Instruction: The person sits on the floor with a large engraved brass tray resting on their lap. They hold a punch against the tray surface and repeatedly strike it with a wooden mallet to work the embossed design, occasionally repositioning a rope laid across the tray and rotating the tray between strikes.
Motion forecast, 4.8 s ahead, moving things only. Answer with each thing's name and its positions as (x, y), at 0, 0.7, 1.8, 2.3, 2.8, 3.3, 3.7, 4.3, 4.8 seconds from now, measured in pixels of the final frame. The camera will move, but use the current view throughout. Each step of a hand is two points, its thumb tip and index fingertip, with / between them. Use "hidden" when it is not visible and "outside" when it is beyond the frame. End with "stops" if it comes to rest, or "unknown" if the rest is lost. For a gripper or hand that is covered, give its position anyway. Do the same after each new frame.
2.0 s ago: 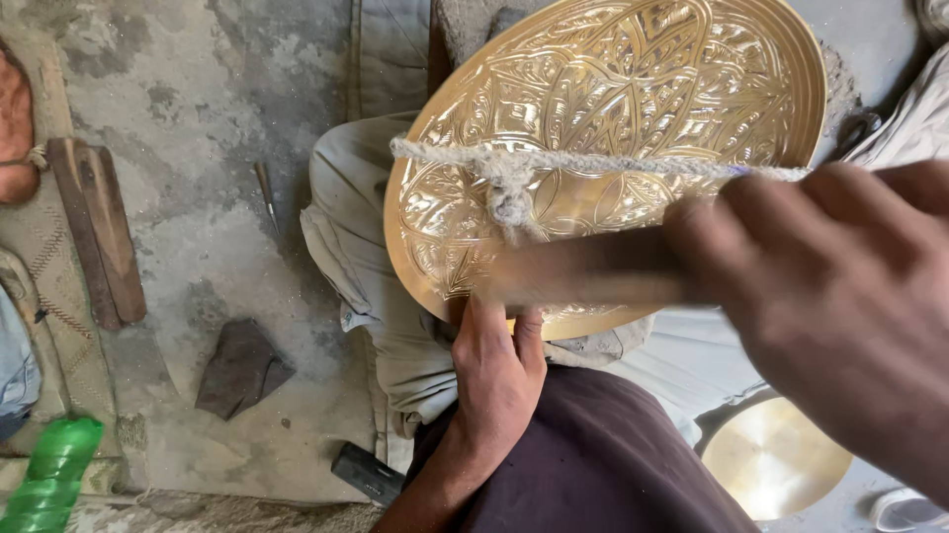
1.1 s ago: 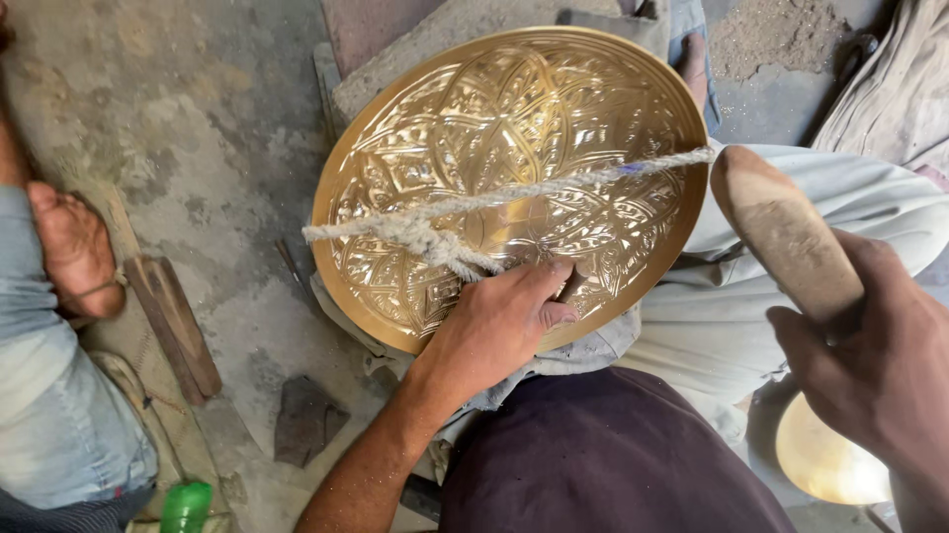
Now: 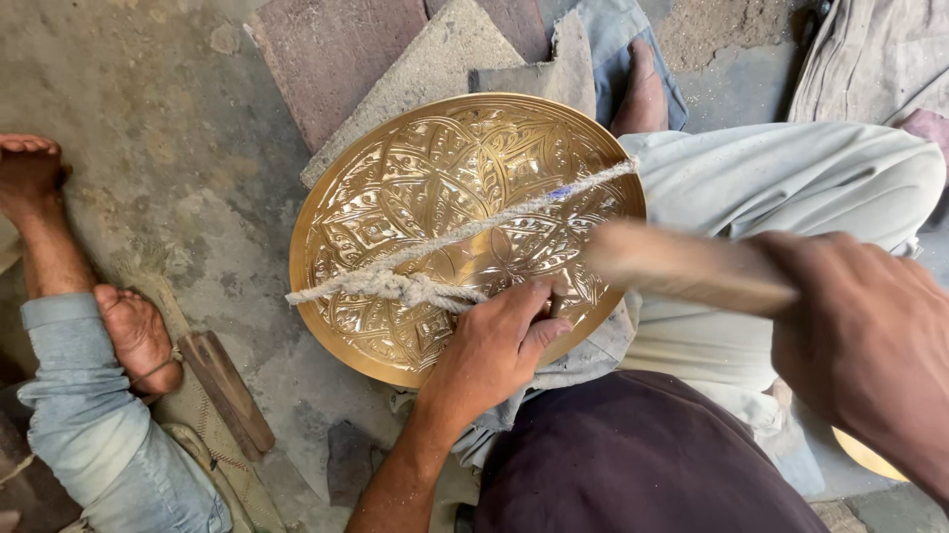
wooden mallet stick: (727, 275) (761, 252) (711, 290) (804, 206) (691, 282) (727, 309) (725, 336) (635, 473) (643, 349)
small engraving punch: (555, 296) (573, 300) (570, 302) (572, 288) (564, 291) (569, 299) (296, 392) (343, 433) (384, 431)
left hand: (569, 327)/(557, 286) (573, 324)/(568, 286) (569, 324)/(566, 288) (577, 316)/(565, 277) (572, 314)/(564, 280) (564, 327)/(558, 298) (323, 384)/(288, 374) (372, 430)/(362, 428) (407, 425)/(382, 404)
right hand: (784, 301)/(765, 243) (765, 313)/(761, 252) (756, 322)/(747, 264) (751, 289)/(778, 216) (750, 309)/(734, 254) (775, 327)/(757, 285) (720, 342)/(751, 298) (561, 339)/(603, 279) (633, 386)/(676, 332)

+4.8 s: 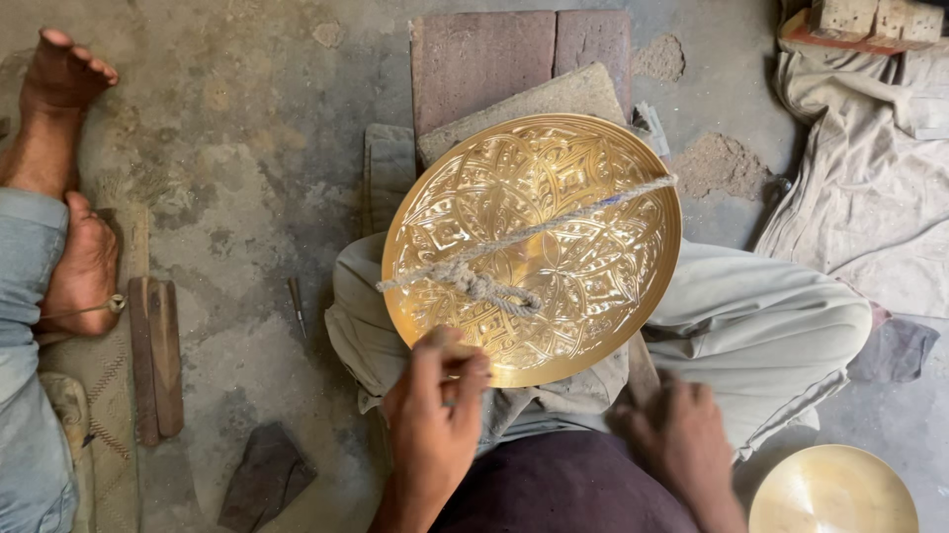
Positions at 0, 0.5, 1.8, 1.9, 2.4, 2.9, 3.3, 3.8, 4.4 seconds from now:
wooden mallet stick: (644, 382) (881, 336) (747, 351) (729, 346) (773, 367) (730, 361) (792, 326) (700, 289) (676, 279)
small engraving punch: (460, 354) (633, 299) (635, 332) (626, 322) (636, 324) (617, 311) (615, 303) (591, 293) (544, 287)
left hand: (484, 354)/(464, 329) (631, 329)/(630, 289) (625, 348)/(634, 321) (627, 343)/(630, 317) (630, 343)/(634, 314) (614, 333)/(609, 311) (599, 323)/(609, 295) (594, 317)/(588, 293) (575, 310)/(550, 288)
right hand: (631, 411)/(675, 372) (802, 362)/(881, 356) (738, 374)/(758, 336) (754, 365)/(748, 323) (753, 397)/(785, 357) (737, 400)/(764, 356) (740, 366)/(771, 337) (752, 322)/(747, 284) (737, 273)/(713, 246)

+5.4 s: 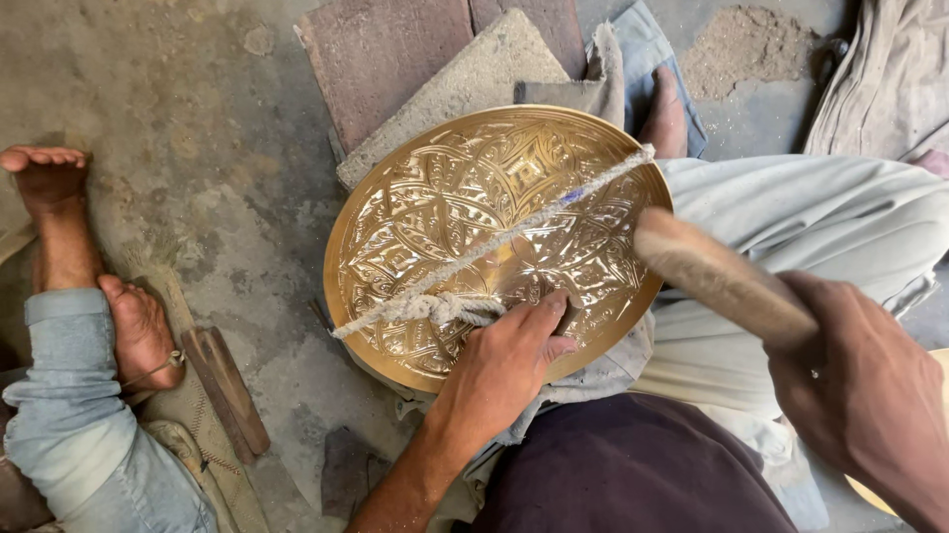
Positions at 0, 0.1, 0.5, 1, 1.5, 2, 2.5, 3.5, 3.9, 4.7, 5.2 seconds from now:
wooden mallet stick: (744, 293) (753, 283) (705, 310) (707, 307) (721, 301) (780, 287) (754, 294) (740, 320) (738, 325) (703, 369) (706, 352)
right hand: (784, 345)/(794, 288) (767, 348)/(787, 283) (775, 337)/(743, 277) (769, 331)/(748, 280) (775, 352)/(771, 284) (755, 348)/(809, 304) (744, 367)/(777, 314) (740, 364)/(769, 306) (739, 372)/(765, 309) (731, 411)/(717, 336) (731, 411)/(744, 341)

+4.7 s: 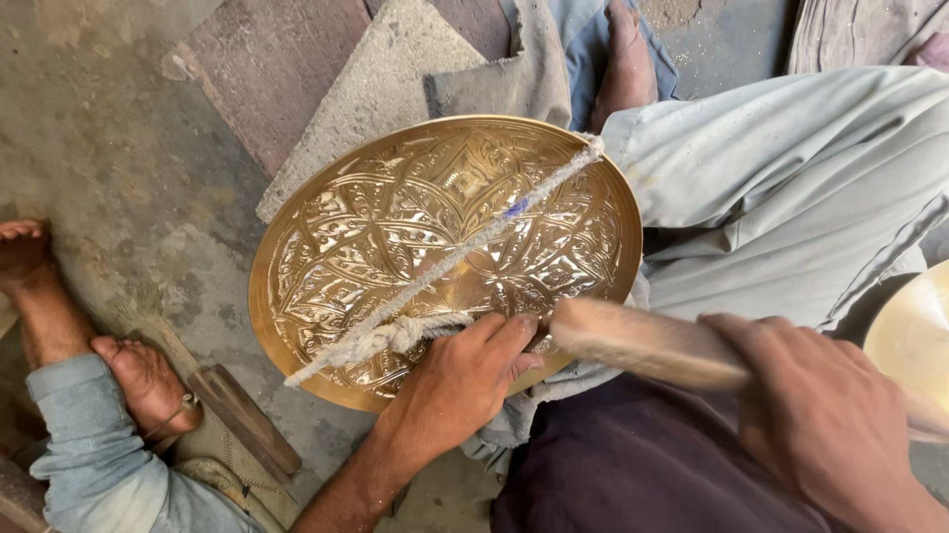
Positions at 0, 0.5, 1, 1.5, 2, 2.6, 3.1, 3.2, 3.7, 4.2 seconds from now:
wooden mallet stick: (697, 355) (699, 331) (709, 335) (824, 226) (728, 266) (717, 287) (725, 250) (722, 247) (688, 294) (727, 241)
small engraving punch: (540, 332) (542, 331) (530, 339) (536, 325) (544, 319) (555, 326) (520, 331) (529, 328) stops
left hand: (540, 365)/(532, 319) (535, 366)/(529, 325) (538, 371)/(526, 332) (558, 357)/(535, 316) (563, 354)/(543, 318) (563, 357)/(548, 321) (528, 357)/(518, 337) (518, 352)/(523, 327) (528, 351)/(518, 320) (535, 354)/(518, 328)
right hand: (734, 396)/(706, 318) (735, 392)/(739, 315) (747, 388)/(749, 321) (758, 319)/(819, 242) (753, 306)/(757, 224) (746, 329)/(749, 262) (747, 327)/(769, 258) (726, 320)/(750, 244) (723, 314)/(716, 262) (733, 324)/(765, 252)

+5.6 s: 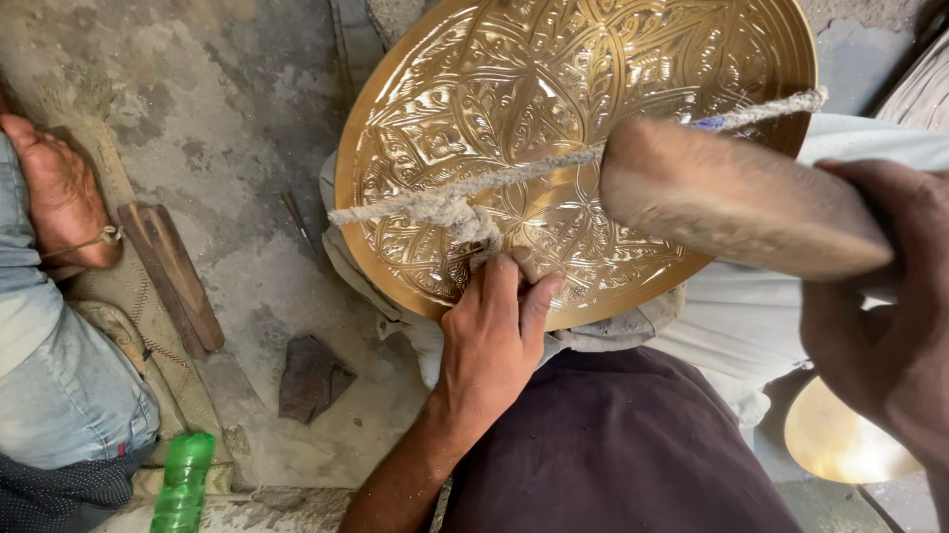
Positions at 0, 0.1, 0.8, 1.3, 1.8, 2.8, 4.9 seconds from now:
engraved brass tray: (575, 148) (575, 148) (575, 148) (575, 148) (575, 148) (579, 208) (546, 200)
wooden mallet stick: (756, 204) (770, 176) (677, 223) (748, 220) (815, 381) outside hidden
small engraving punch: (522, 264) (524, 262) (525, 261) (563, 255) (270, 350) (311, 391) (381, 506)
left hand: (559, 283)/(526, 271) (558, 283)/(524, 273) (554, 282)/(522, 265) (592, 286)/(569, 255) (322, 344)/(275, 316) (365, 396)/(364, 366) (328, 489)/(326, 452)
right hand: (824, 245)/(845, 179) (783, 244)/(809, 175) (786, 248)/(768, 177) (850, 252)/(842, 179) (777, 376)/(833, 346) (735, 358)/(831, 275) outside

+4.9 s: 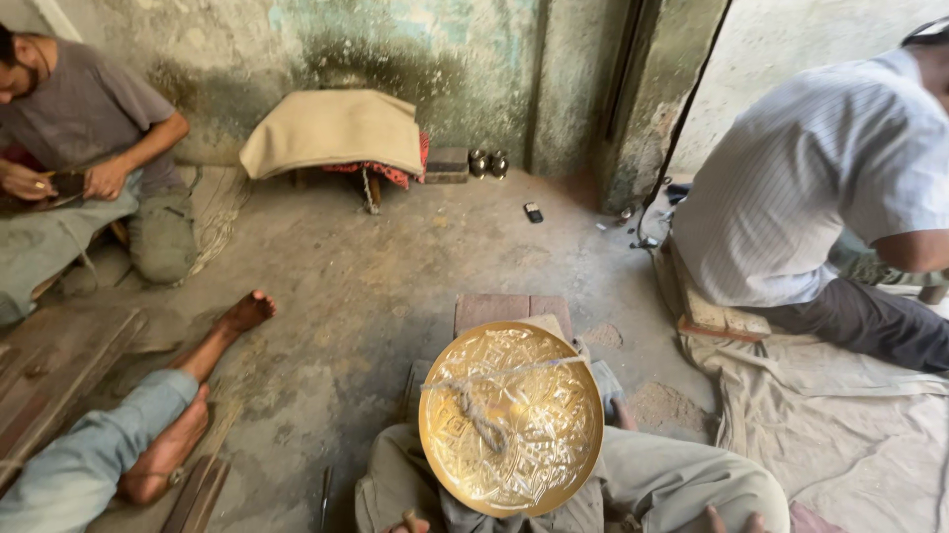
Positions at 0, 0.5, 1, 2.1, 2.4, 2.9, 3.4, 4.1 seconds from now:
wooden mallet stick: hidden hidden hidden (680, 489) (681, 425) (657, 396) (671, 411) (654, 437)
small engraving punch: (411, 521) (463, 502) (488, 453) (519, 406) (554, 411) (563, 413) (574, 418) (551, 412)
left hand: (402, 472)/(400, 467) (484, 497)/(478, 499) (502, 454)/(496, 448) (535, 414)/(527, 411) (566, 424)/(557, 414) (570, 429)/(561, 417) (573, 437)/(569, 425) (561, 432)/(552, 423)
right hand: (666, 505)/(706, 476) (637, 480)/(668, 448) (625, 466)/(656, 437) outside/(708, 508) (672, 477)/(706, 455) (682, 423)/(667, 402) (686, 462)/(684, 425) (677, 479)/(678, 442)

